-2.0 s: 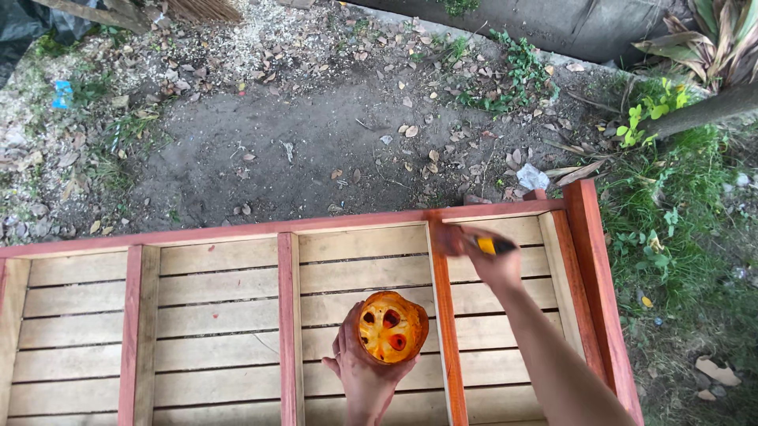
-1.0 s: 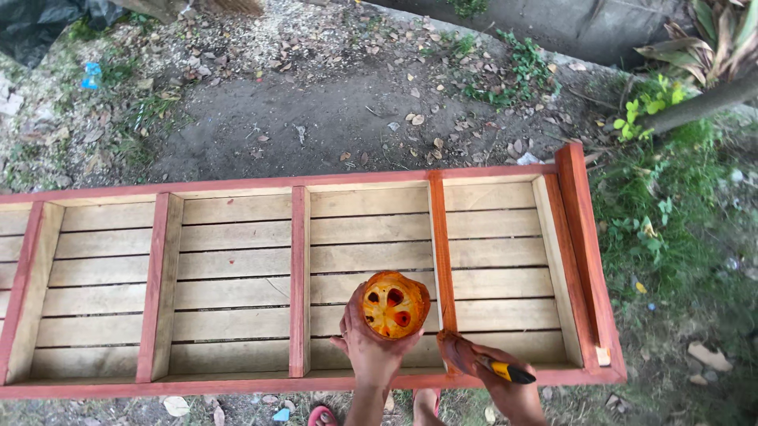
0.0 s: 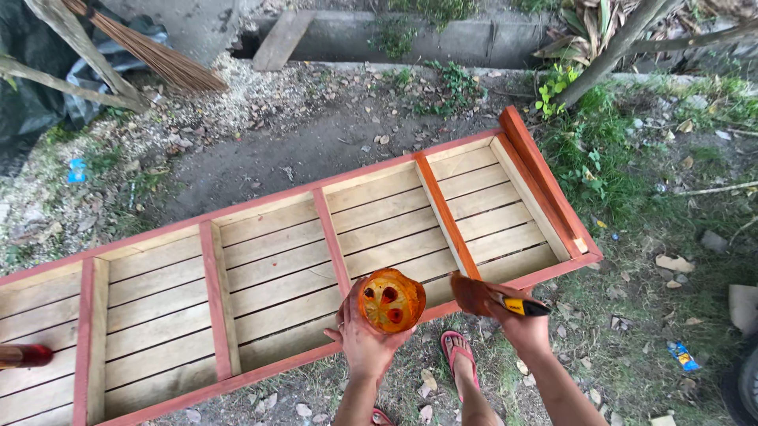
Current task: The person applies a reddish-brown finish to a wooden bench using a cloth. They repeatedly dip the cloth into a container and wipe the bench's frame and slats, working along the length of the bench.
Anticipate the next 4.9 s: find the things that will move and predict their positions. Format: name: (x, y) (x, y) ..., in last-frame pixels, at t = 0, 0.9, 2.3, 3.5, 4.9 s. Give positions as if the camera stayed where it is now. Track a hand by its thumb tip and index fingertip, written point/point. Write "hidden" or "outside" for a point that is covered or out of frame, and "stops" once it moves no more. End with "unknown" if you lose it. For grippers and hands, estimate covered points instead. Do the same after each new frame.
orange-stained plastic container: (391, 302) (329, 298) (290, 327) (294, 279) (306, 249)
cloth-wrapped brush with yellow and black handle: (497, 302) (352, 311) (373, 297) (334, 232) (339, 208)
left hand: (413, 328)/(363, 281) (348, 314)/(304, 275) (311, 341)/(254, 322) (316, 286)/(263, 273) (328, 260)/(278, 248)
right hand: (489, 304)/(490, 287) (340, 323)/(324, 304) (364, 308)/(359, 296) (324, 238)/(318, 230) (331, 207)/(331, 203)

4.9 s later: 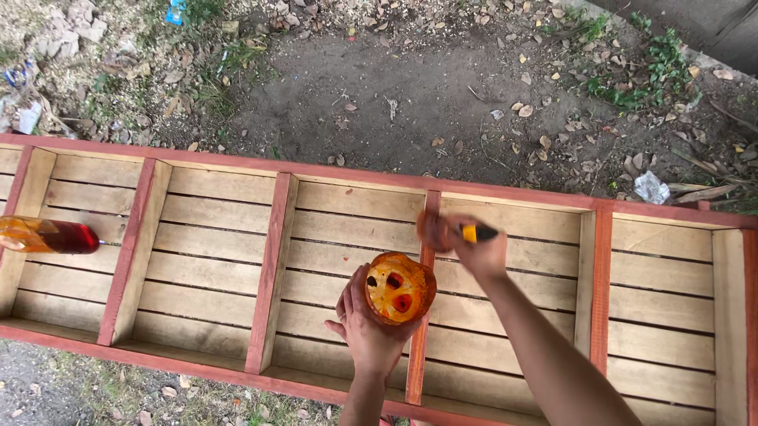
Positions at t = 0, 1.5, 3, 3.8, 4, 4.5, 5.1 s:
orange-stained plastic container: (399, 288) (394, 285) (328, 424) outside outside (273, 421) outside
cloth-wrapped brush with yellow and black handle: (458, 232) (460, 193) (437, 417) outside outside (405, 415) (403, 416)
left hand: (422, 315)/(365, 269) (420, 309)/(359, 266) outside/(295, 390) outside/(242, 420) outside/(211, 424) outside/(227, 390) outside/(196, 422)
right hand: (450, 227)/(450, 220) (452, 187)/(459, 177) (426, 409)/(439, 407) outside/(422, 408) (392, 423)/(408, 394) (387, 416)/(400, 382) (383, 417)/(399, 383)

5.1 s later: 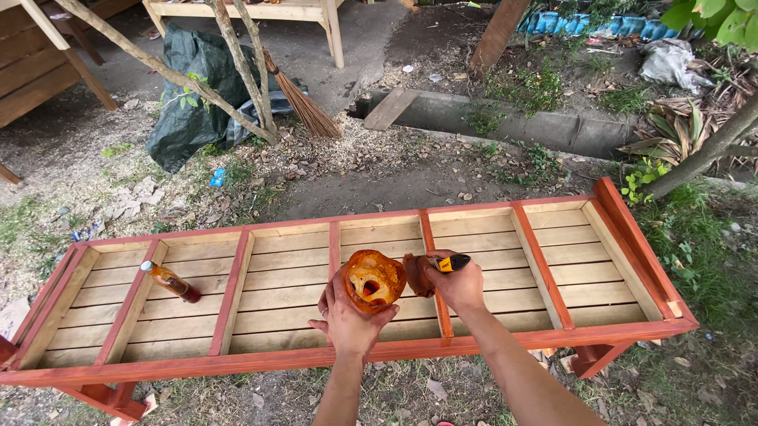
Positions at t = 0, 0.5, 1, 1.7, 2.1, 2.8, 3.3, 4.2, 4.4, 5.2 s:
orange-stained plastic container: (373, 280) (365, 288) (355, 297) (360, 263) (348, 249) (308, 242) (305, 237) (294, 224) (291, 229) (297, 293)
cloth-wrapped brush with yellow and black handle: (436, 267) (429, 273) (421, 278) (427, 244) (418, 199) (323, 223) (309, 226) (303, 230) (295, 231) (355, 276)
left hand: (396, 311)/(348, 265) (387, 322)/(338, 273) (376, 332)/(329, 282) (380, 292)/(336, 250) (365, 276)/(322, 236) (327, 262)/(287, 217) (313, 252)/(286, 209) (300, 242)/(285, 204) (293, 246)/(272, 204) (305, 321)/(280, 277)
right hand: (427, 267)/(430, 254) (421, 272)/(425, 260) (413, 277)/(418, 264) (417, 241)/(420, 230) (408, 200)/(411, 186) (309, 233)/(304, 216) (298, 239)/(292, 217) (293, 242)/(290, 220) (283, 243)/(273, 220) (344, 276)/(356, 262)

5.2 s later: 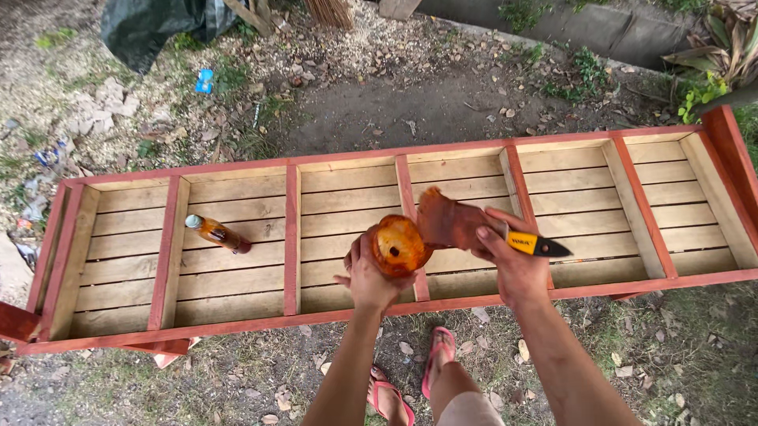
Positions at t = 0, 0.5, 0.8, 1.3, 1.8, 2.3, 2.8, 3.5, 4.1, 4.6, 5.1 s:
orange-stained plastic container: (399, 246) (365, 291) (369, 282) (369, 278) (377, 264) (382, 245) (382, 231) (385, 219) (389, 218) (381, 242) (381, 309)
cloth-wrapped brush with yellow and black handle: (491, 232) (451, 294) (439, 266) (447, 296) (420, 202) (434, 260) (433, 235) (423, 204) (411, 164) (422, 233) (439, 317)
left hand: (412, 277)/(376, 226) (383, 309)/(339, 272) (390, 298)/(344, 266) (387, 294)/(344, 262) (395, 281)/(350, 249) (399, 261)/(357, 231) (401, 243)/(356, 218) (404, 232)/(357, 208) (410, 233)/(363, 207) (400, 255)/(355, 227) (401, 330)/(356, 291)
right hand: (480, 232)/(489, 213) (442, 299)/(441, 284) (430, 268)/(427, 258) (442, 306)/(435, 290) (416, 206)/(411, 196) (429, 268)/(418, 258) (427, 240)/(423, 222) (416, 208)/(414, 193) (405, 166)/(406, 151) (416, 236)/(420, 223) (430, 319)/(437, 308)

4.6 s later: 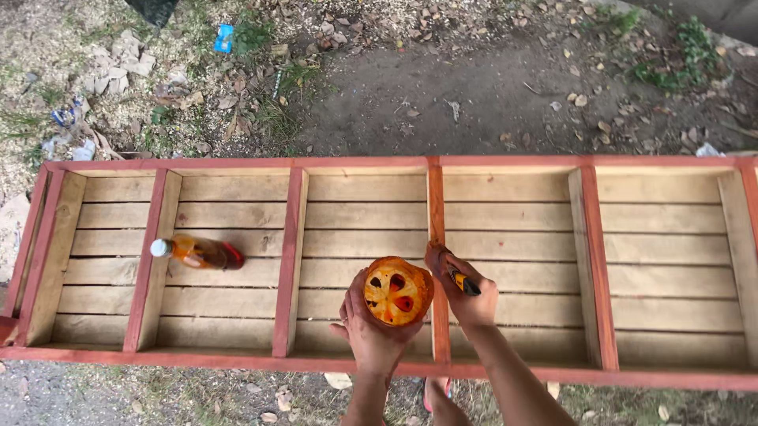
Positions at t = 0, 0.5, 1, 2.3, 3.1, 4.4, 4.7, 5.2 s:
orange-stained plastic container: (397, 291) (387, 382) (376, 398) (497, 423) (287, 416) (94, 404) (67, 396) outside
cloth-wrapped brush with yellow and black handle: (452, 271) (462, 377) (477, 395) (687, 412) (432, 368) (238, 377) outside outside
left hand: (420, 310)/(365, 269) (411, 414)/(357, 355) outside/(349, 373) outside/(469, 389) outside/(258, 398) outside/(35, 377) outside (39, 387)/outside
right hand: (445, 273)/(451, 257) (450, 378)/(461, 363) (467, 385)/(479, 377) (680, 400)/(697, 398) (421, 361)/(437, 349) (214, 377)/(234, 342) outside/(92, 389) outside

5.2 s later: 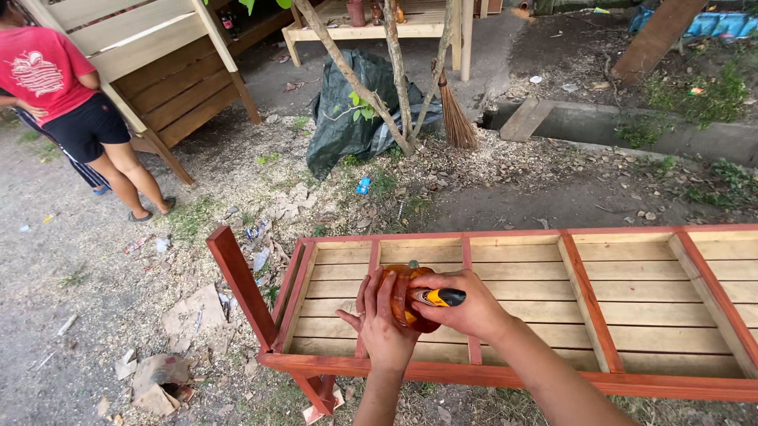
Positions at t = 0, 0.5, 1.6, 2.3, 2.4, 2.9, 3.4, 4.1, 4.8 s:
orange-stained plastic container: (411, 297) (413, 283) (418, 309) (435, 295) (440, 298) (436, 338) (434, 342) (438, 342) (447, 325)
cloth-wrapped brush with yellow and black handle: (431, 297) (439, 299) (443, 329) (499, 287) (513, 284) (500, 348) (485, 303) (487, 343) (495, 354)
left hand: (414, 308)/(393, 271) (417, 301)/(397, 263) (429, 336)/(397, 284) (460, 322)/(418, 278) (462, 326)/(424, 284) (453, 358)/(417, 321) (453, 360)/(414, 326) (456, 362)/(416, 326) (466, 342)/(429, 309)
right hand: (417, 308)/(409, 285) (426, 314)/(414, 289) (427, 343)/(412, 315) (488, 288)/(486, 269) (503, 286)/(502, 268) (486, 352)/(482, 336) (477, 309)/(471, 294) (484, 353)/(474, 336) (491, 362)/(473, 347)

